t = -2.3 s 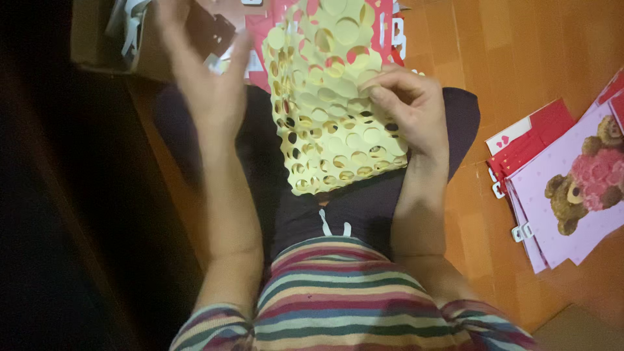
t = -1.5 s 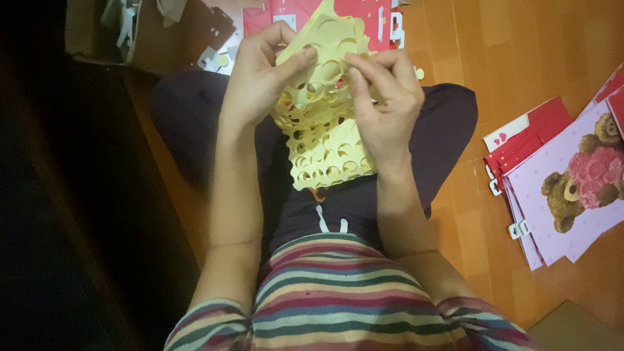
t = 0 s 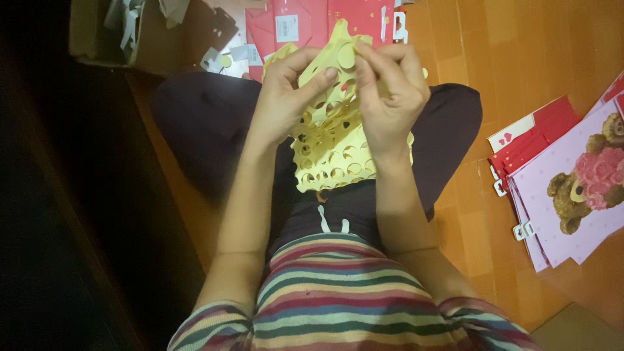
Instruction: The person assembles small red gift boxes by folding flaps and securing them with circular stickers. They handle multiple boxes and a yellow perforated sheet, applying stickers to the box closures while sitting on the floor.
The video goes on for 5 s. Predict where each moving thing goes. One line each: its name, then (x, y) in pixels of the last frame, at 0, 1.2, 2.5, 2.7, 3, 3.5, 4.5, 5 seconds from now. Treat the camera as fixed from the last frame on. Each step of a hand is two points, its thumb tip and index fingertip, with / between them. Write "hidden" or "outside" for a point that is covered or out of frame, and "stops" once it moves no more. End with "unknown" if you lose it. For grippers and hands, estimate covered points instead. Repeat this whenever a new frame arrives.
yellow perforated sticker sheet: (333, 117) (336, 113) (333, 121) (336, 122) (338, 124) (339, 126) (227, 52) (185, 84)
bunch of round yellow stickers: (346, 57) (377, 51) hidden hidden hidden (361, 57) (449, 54) (447, 56)
left hand: (334, 72)/(340, 62) (316, 64)/(317, 64) (317, 73)/(318, 70) (323, 80)/(323, 76) (328, 86)/(328, 82) (338, 92)/(334, 90) (9, 1)/outside unknown
right hand: (357, 59)/(361, 45) (389, 52)/(379, 53) (336, 80)/(345, 54) (345, 74)/(351, 62) (355, 68)/(352, 65) (360, 71)/(355, 66) (453, 58)/(450, 55) (451, 58)/(446, 57)

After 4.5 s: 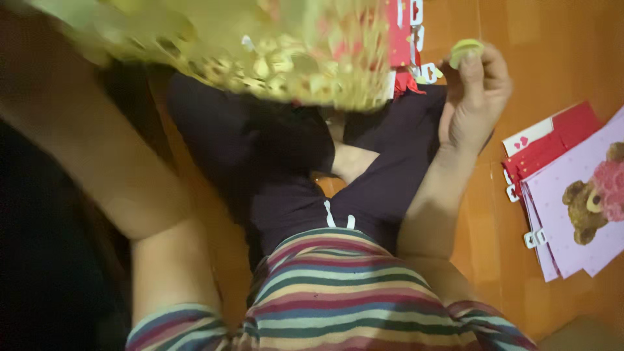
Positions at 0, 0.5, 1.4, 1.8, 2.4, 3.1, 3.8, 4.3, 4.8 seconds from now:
yellow perforated sticker sheet: (239, 44) (197, 74) (126, 126) (150, 127) (143, 116) stops
bunch of round yellow stickers: (466, 52) (463, 54) (384, 59) (377, 60) (366, 63) (352, 42) hidden hidden hidden
right hand: (470, 56)/(467, 53) (468, 56)/(463, 55) (388, 59)/(384, 59) (381, 62)/(377, 60) (366, 66)/(363, 62) (359, 49)/(364, 33) (379, 66)/(387, 77) unknown

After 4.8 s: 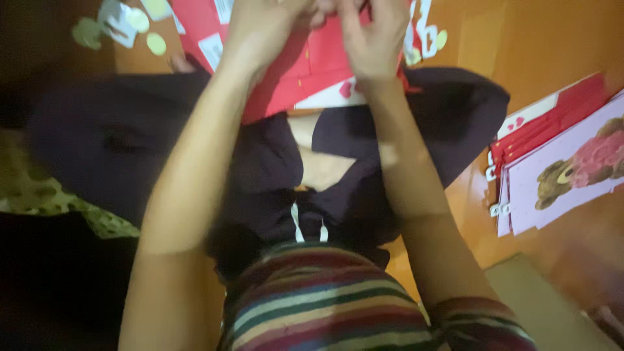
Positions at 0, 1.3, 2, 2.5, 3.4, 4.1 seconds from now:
bunch of round yellow stickers: hidden outside outside (278, 16) hidden outside
red gold-heart gift bag with white ribbon: (317, 34) (317, 34) (317, 34) outside outside outside
left hand: outside outside outside (272, 1)/outside (287, 35)/outside outside
right hand: outside outside outside (329, 3)/outside (323, 9)/outside outside

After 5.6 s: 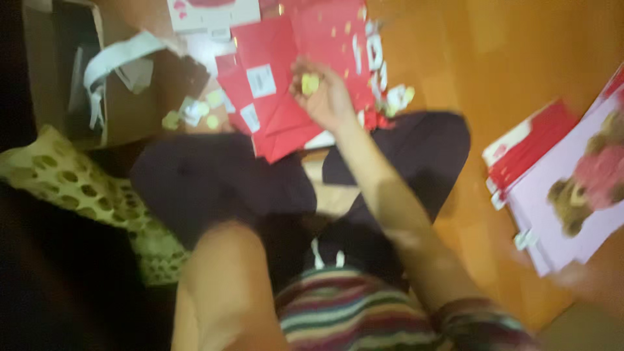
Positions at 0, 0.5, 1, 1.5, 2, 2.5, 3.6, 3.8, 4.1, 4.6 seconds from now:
bunch of round yellow stickers: (309, 83) (315, 85) (312, 86) (311, 83) (289, 80) (267, 65) (307, 75) (306, 76) (306, 76) (306, 71)
red gold-heart gift bag with white ribbon: (304, 63) (304, 63) (304, 63) (304, 63) (304, 63) (304, 63) (343, 39) (350, 51) (354, 53) (440, 9)
right hand: (318, 66)/(302, 60) (324, 66)/(308, 61) (323, 66)/(305, 61) (336, 59)/(305, 55) (307, 82)/(297, 47) (377, 52)/(390, 33) (429, 89)/(444, 86) (413, 94)/(442, 98) (434, 106)/(452, 97) (496, 30)/(494, 30)

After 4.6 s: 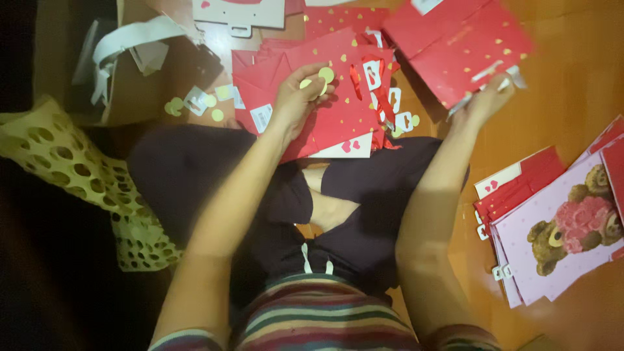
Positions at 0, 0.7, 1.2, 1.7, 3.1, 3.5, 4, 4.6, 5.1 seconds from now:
bunch of round yellow stickers: (320, 79) (312, 71) (312, 67) (319, 66) (332, 85) (331, 85) (332, 86) (321, 81) (321, 82)
red gold-heart gift bag with white ribbon: (456, 41) (437, 49) stops
red gold-heart gift bag with red ribbon: (314, 96) (307, 99) (326, 90) (335, 89) stops
left hand: (322, 79)/(326, 65) (313, 72)/(316, 58) (312, 69)/(316, 56) (316, 70)/(321, 57) (330, 81)/(334, 82) (326, 80)/(332, 82) (329, 78)/(331, 90) (318, 73)/(322, 72) (317, 72)/(321, 72)
right hand: (504, 70)/(502, 70) (352, 83)/(374, 54) (390, 70)/(398, 67) (411, 65)/(417, 61) (340, 91)/(341, 81) (336, 91)/(332, 76) (337, 93)/(338, 87) (347, 86)/(350, 84) (339, 93)/(342, 90)

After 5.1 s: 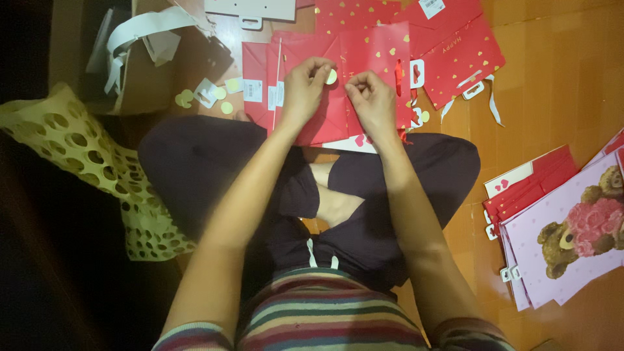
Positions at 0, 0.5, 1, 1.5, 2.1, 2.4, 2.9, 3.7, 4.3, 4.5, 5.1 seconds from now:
bunch of round yellow stickers: (331, 76) (331, 78) (332, 81) hidden hidden hidden hidden hidden (341, 81) (342, 77) (357, 84)
red gold-heart gift bag with red ribbon: (343, 86) (343, 86) (345, 85) (343, 84) (343, 80) (343, 82) (342, 81) (341, 83) (483, 49) (481, 56) (481, 56)
left hand: (327, 66)/(331, 66) (328, 66)/(333, 66) (330, 70)/(334, 68) (338, 85)/(340, 79) (336, 86)/(337, 68) (335, 88)/(338, 71) (334, 85)/(338, 71) (352, 103)/(358, 93) (335, 77)/(341, 56) (333, 77)/(339, 55) (344, 76)/(351, 76)
right hand: (349, 87)/(352, 85) (346, 87)/(351, 85) (344, 86)/(354, 72) (343, 83)/(349, 70) (344, 83)/(354, 66) (345, 86)/(350, 67) (353, 90)/(353, 69) (412, 79)/(417, 69) (494, 87)/(515, 89) (447, 75)/(482, 73) (366, 86)/(364, 80)

